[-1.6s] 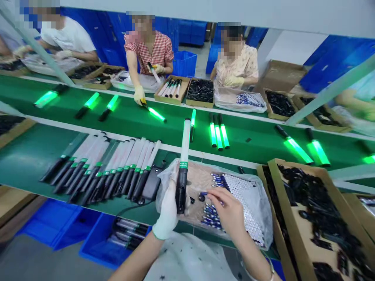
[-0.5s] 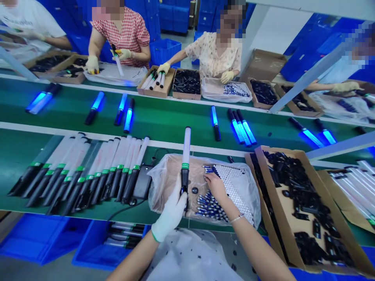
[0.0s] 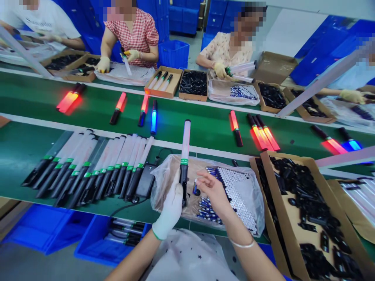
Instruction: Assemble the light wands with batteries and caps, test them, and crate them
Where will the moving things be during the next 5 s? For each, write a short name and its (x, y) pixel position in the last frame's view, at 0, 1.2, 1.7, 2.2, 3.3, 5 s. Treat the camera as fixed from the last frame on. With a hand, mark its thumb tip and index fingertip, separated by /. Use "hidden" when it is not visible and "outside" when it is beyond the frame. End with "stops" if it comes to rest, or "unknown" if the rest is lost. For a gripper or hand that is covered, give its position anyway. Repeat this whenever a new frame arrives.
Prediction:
light wand with black handle: (184, 162) hidden (187, 164) (230, 173) (284, 158) hidden
blue battery: (196, 187) (188, 183) (185, 190) hidden hidden hidden
right hand: (197, 181)/(197, 175) (193, 180)/(194, 180) (185, 191)/(184, 188) (221, 202)/(219, 197) (298, 166)/(298, 162) (285, 153)/(281, 152)

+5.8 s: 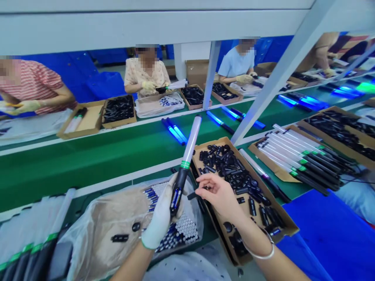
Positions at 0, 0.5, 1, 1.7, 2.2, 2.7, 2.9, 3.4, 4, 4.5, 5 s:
light wand with black handle: (185, 165) (56, 223) outside (96, 158) (104, 151) (79, 166) (79, 166) (79, 166) (79, 166) (142, 145) (152, 135)
light wand with black handle: (53, 237) (53, 237) (53, 237) (53, 237) (53, 237) (53, 237) (49, 248) (22, 263) (55, 232) (50, 233) (21, 261)
black battery cover: (193, 195) (105, 243) (72, 233) hidden hidden hidden hidden hidden hidden hidden hidden
left hand: (172, 185)/(177, 173) (118, 225)/(130, 207) unknown
right hand: (196, 188)/(196, 180) (90, 256)/(99, 242) (64, 246)/(84, 196) (122, 180)/(121, 172) (141, 185)/(156, 173) unknown

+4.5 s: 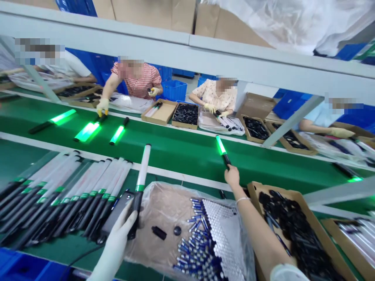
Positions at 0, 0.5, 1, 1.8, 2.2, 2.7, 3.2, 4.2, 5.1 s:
light wand with black handle: (224, 154) (236, 150) (198, 167) (212, 184) (217, 189) (258, 202) (230, 181) (265, 189) (242, 185)
light wand with black handle: (140, 188) (106, 195) (110, 192) stops
left hand: (138, 209)/(135, 198) (107, 207)/(96, 205) (109, 212)/(102, 204) (194, 222)/(199, 205) (189, 228)/(197, 213) (224, 246)/(227, 225) (220, 212)/(212, 199) (247, 217)/(240, 205) (241, 214)/(226, 197)
right hand: (228, 170)/(228, 166) (229, 155)/(229, 158) (197, 195)/(193, 186) (204, 199)/(199, 191) (215, 203)/(204, 199) (247, 216)/(230, 208) (284, 206)/(276, 201) (282, 224)/(275, 206) (288, 198)/(286, 192)

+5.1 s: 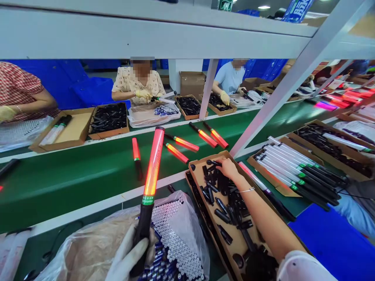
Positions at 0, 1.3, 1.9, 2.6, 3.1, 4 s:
light wand with black handle: (148, 200) (175, 189) (144, 218) hidden hidden hidden
black battery cover: hidden (224, 164) (208, 178) (116, 277) hidden hidden
left hand: (147, 241)/(145, 218) (157, 234)/(150, 215) (152, 237)/(155, 217) outside outside unknown
right hand: (218, 166)/(216, 162) (222, 166)/(222, 160) (212, 182)/(209, 167) (117, 278)/(110, 264) outside/(73, 255) (132, 255)/(124, 254)

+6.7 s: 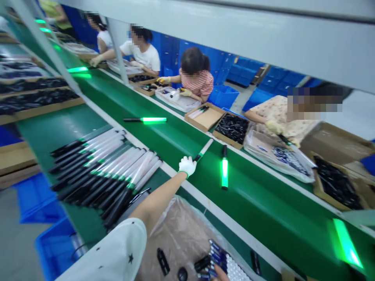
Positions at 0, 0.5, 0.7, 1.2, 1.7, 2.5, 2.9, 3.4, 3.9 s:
light wand with black handle: (201, 153) outside stops
light wand with black handle: (131, 186) (133, 186) (130, 188) (155, 204) (154, 202) (169, 214) (177, 223) (183, 226) (188, 228)
left hand: (201, 163)/(198, 158) (117, 210)/(121, 197) (117, 212)/(119, 200) (140, 240)/(142, 228) (145, 236)/(148, 226) (154, 257)/(165, 243) (149, 253)/(170, 272) unknown

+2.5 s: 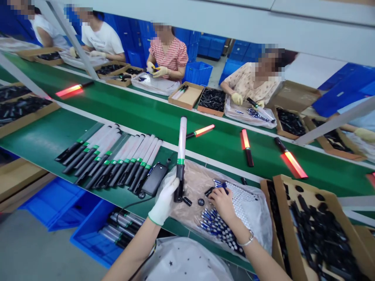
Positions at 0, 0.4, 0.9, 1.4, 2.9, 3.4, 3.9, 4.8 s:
light wand with black handle: (180, 161) (187, 163) (191, 165) (195, 168) hidden hidden hidden hidden
light wand with black handle: (148, 166) (148, 166) (148, 166) (148, 166) (148, 166) (147, 168) (148, 168) (194, 172)
blue battery: hidden (207, 193) (189, 192) hidden hidden hidden hidden hidden
left hand: (180, 178)/(183, 175) (176, 175)/(191, 185) unknown
right hand: (210, 196)/(208, 199) (208, 192)/(206, 187) (196, 200)/(191, 198) (207, 198)/(209, 192) unknown

